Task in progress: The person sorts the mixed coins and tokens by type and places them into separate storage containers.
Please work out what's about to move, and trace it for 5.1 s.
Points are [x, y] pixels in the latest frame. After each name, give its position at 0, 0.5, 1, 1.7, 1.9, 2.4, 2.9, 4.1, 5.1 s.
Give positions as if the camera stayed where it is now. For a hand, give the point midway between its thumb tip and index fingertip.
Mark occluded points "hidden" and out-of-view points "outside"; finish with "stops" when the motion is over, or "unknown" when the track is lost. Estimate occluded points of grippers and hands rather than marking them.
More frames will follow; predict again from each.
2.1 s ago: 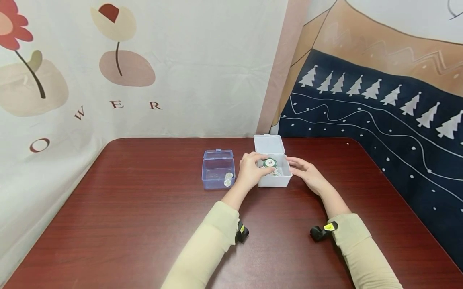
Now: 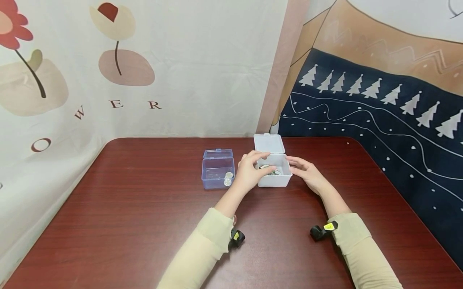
left hand: [267, 160] [264, 167] [258, 178] [247, 191] [244, 196] [234, 208] [225, 217] [223, 222] [224, 222]

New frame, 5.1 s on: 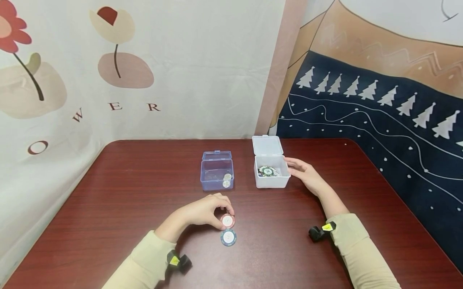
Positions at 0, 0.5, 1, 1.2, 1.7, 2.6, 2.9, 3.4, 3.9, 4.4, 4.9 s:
red poker chip: [228, 221] [228, 219] [231, 215] [234, 214] [250, 209] [263, 187] [265, 181] [266, 173] [267, 166] stops
left hand: [222, 223] [222, 221] [226, 218] [229, 217] [245, 211] [259, 188] [261, 182] [262, 173] [263, 167] stops

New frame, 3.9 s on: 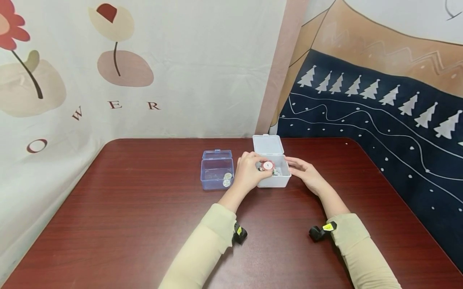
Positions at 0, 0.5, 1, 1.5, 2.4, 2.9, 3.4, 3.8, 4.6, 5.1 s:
left hand: [264, 166] [266, 165] [265, 166] [264, 165] [265, 165] [266, 179] [261, 192] [253, 204] [234, 223] [222, 233]

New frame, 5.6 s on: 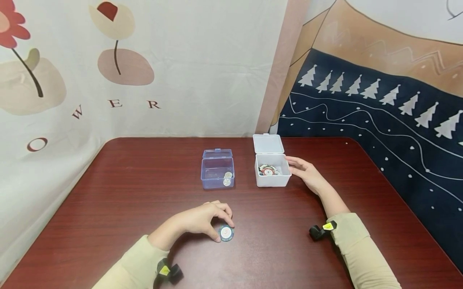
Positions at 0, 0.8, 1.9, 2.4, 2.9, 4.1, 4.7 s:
blue poker chip: [226, 233] [231, 225] [254, 197] [263, 187] [267, 177] [269, 164] hidden
left hand: [220, 236] [226, 227] [249, 199] [258, 189] [262, 178] [265, 164] unknown

